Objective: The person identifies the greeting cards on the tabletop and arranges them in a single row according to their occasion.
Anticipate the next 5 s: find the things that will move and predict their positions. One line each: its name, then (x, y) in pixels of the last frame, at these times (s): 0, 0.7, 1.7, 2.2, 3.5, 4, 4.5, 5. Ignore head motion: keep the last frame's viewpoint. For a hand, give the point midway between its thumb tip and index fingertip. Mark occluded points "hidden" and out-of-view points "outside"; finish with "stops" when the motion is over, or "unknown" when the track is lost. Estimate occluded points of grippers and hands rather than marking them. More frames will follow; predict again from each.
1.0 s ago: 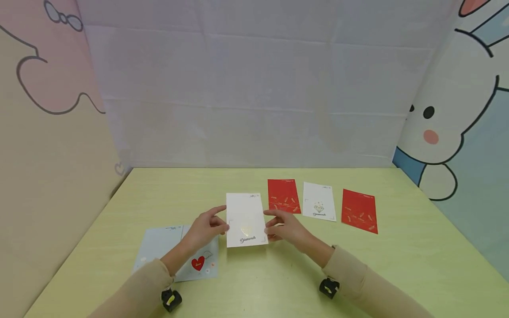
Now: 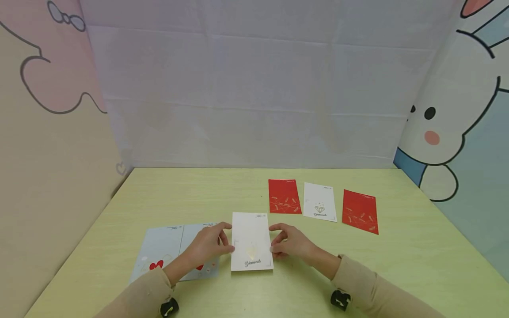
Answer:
white diamond greeting card: (251, 240) (248, 248) (248, 249) (241, 237) stops
left hand: (232, 238) (230, 246) (229, 246) (234, 233) (261, 206) (277, 204) (292, 203) (303, 205)
right hand: (267, 239) (265, 245) (263, 246) (269, 236) (323, 197) (340, 195) (346, 196) (346, 198)

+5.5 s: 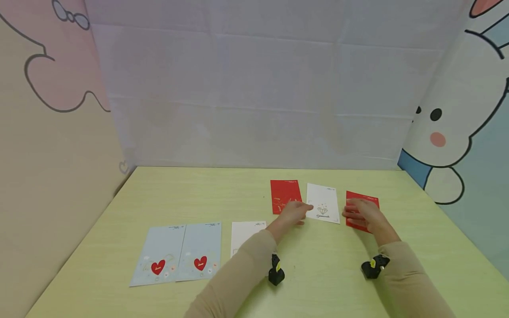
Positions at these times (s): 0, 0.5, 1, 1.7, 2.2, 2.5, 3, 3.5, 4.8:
white diamond greeting card: (322, 203) (322, 203) (323, 203) (323, 201) (323, 202) (320, 203) (316, 208) (306, 216) (292, 236)
left hand: (311, 208) (313, 209) (313, 211) (311, 211) (308, 210) (304, 207) (298, 208) (288, 211) (272, 234)
right hand: (349, 201) (346, 202) (343, 204) (338, 204) (339, 205) (336, 207) (332, 210) (323, 216) (307, 232)

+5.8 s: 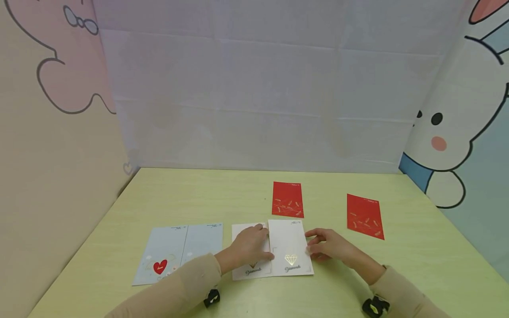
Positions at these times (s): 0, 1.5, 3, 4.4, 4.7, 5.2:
left hand: (269, 248) (270, 248) (309, 214) (344, 219) (346, 220) (351, 221)
right hand: (304, 242) (301, 242) (379, 209) (392, 215) stops

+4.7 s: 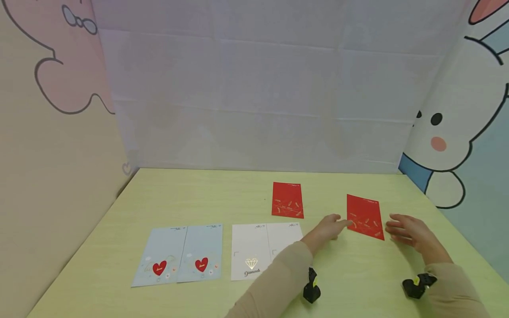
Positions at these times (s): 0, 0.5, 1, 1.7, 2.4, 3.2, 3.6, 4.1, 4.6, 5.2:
red patterned greeting card: (365, 216) (365, 216) (364, 216) (362, 218) (358, 222) (359, 223) (358, 225) (352, 228) (349, 232) (344, 235)
left hand: (346, 220) (351, 221) (353, 221) (351, 221) (351, 226) (350, 229) (344, 222) (336, 223) (333, 226) (327, 229)
right hand: (391, 217) (389, 217) (387, 216) (383, 217) (376, 220) (373, 220) (367, 221) (363, 224) (361, 227) (356, 230)

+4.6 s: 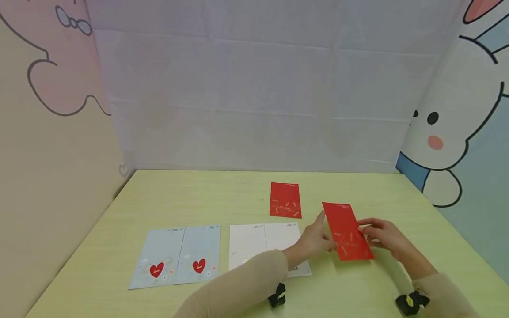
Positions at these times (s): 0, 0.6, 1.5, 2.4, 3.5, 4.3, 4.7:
red patterned greeting card: (347, 231) (342, 235) (336, 244) (334, 248) stops
left hand: (330, 226) (324, 229) (320, 243) (318, 252) (318, 251) (273, 200) (266, 198)
right hand: (358, 227) (354, 229) (348, 236) (346, 241) (345, 241) (350, 203) (340, 195)

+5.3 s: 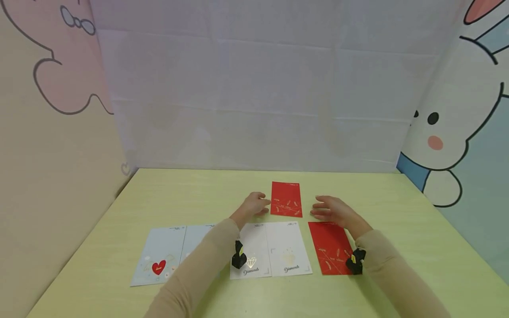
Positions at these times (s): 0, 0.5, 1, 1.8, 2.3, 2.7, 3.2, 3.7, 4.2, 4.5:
red patterned greeting card: (286, 199) (286, 199) (286, 199) (288, 199) (294, 196) (308, 200) (325, 207) (339, 214) (352, 221) (361, 226)
left hand: (266, 199) (268, 200) (271, 202) (275, 198) (280, 196) (293, 199) (309, 207) (324, 214) (335, 221) (343, 225)
right hand: (317, 198) (307, 199) (307, 202) (304, 204) (310, 202) (324, 204) (340, 209) (355, 216) (366, 217) (373, 217)

